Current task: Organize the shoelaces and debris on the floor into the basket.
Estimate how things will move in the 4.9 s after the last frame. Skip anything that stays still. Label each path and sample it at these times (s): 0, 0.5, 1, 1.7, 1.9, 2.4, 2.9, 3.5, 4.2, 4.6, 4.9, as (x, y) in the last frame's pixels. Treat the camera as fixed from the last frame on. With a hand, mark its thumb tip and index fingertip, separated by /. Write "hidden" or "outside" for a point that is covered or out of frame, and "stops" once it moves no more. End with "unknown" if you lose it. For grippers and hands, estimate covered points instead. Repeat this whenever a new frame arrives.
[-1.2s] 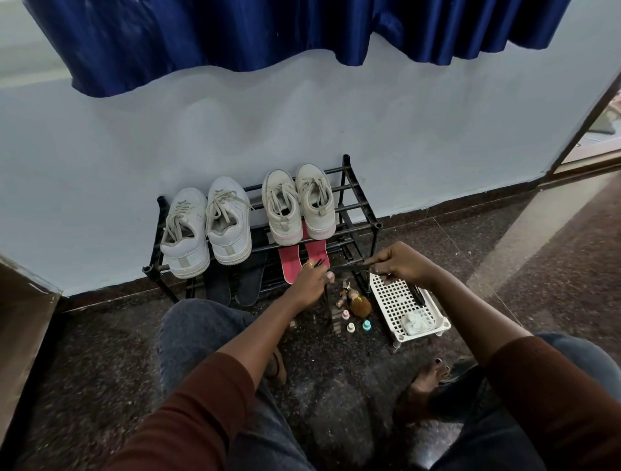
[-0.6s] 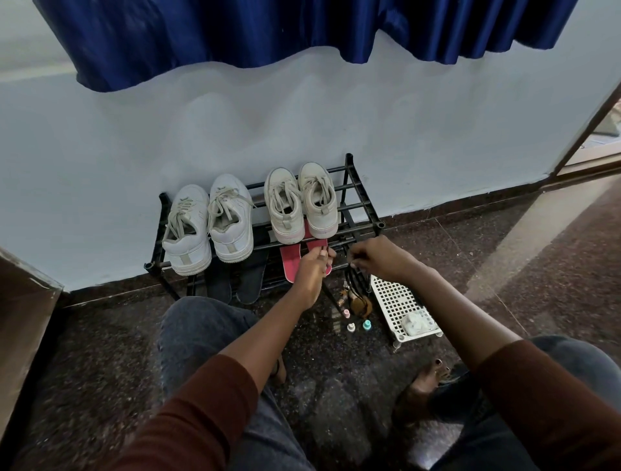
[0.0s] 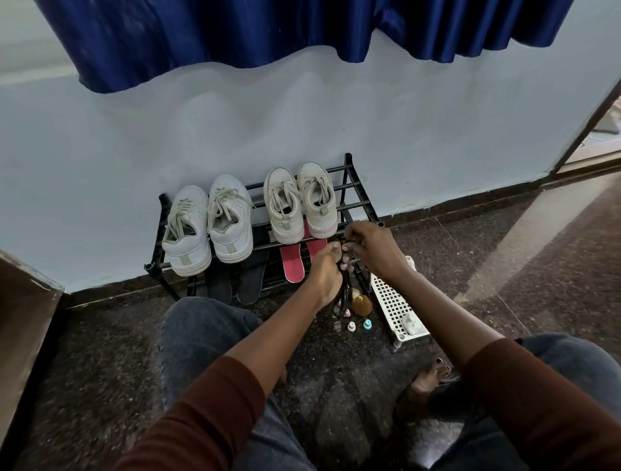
black shoelace: (347, 274) (342, 264) (349, 269) (336, 279) (334, 281) (337, 277) (347, 285) (381, 290) (409, 283) (403, 286) (403, 286)
left hand: (340, 249)/(349, 248) (330, 230)/(339, 234) (320, 219)/(328, 221) (288, 229)/(297, 233) (283, 233)/(293, 237) (304, 234)/(311, 237) (339, 252)/(350, 256) (382, 278)/(389, 285) (405, 277)/(397, 274) (396, 286)/(394, 283) (361, 319)/(358, 313)
right hand: (350, 246)/(349, 239) (341, 248)/(334, 245) (340, 261)/(337, 259) (370, 291)/(359, 289) (375, 293)/(366, 293) (369, 270)/(367, 270) (351, 262)/(348, 251) (381, 309)/(382, 305) (413, 296)/(414, 296) (407, 299)/(407, 298) (379, 326)/(380, 324)

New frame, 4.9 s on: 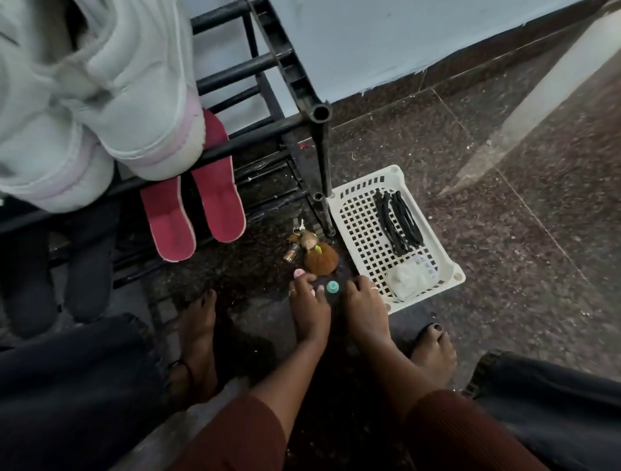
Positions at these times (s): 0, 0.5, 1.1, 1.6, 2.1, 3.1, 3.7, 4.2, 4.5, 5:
small white-capped bottle: hidden (312, 293) (369, 256) stops
small teal-capped bottle: (333, 287) (354, 273) (380, 255) (386, 256) stops
brown pom-pom keychain bunch: (314, 253) (314, 253) (314, 253) (314, 253) (314, 253) (314, 253) (298, 228) (307, 278) (340, 273) (375, 228)
left hand: (319, 289)/(314, 279) (313, 298)/(309, 291) (369, 261)/(366, 252) (324, 281)/(322, 269) (281, 303)/(284, 286) (298, 286)/(305, 275) (301, 231)/(292, 235) (292, 267)/(291, 258) (329, 262)/(326, 251) (351, 212)/(356, 216)
right hand: (348, 298)/(350, 293) (329, 288)/(329, 283) (390, 258)/(387, 251) (330, 283)/(336, 265) (298, 276)/(302, 270) (365, 276)/(370, 271) (305, 233)/(305, 226) (304, 263)/(306, 255) (338, 263)/(339, 252) (368, 210)/(366, 199)

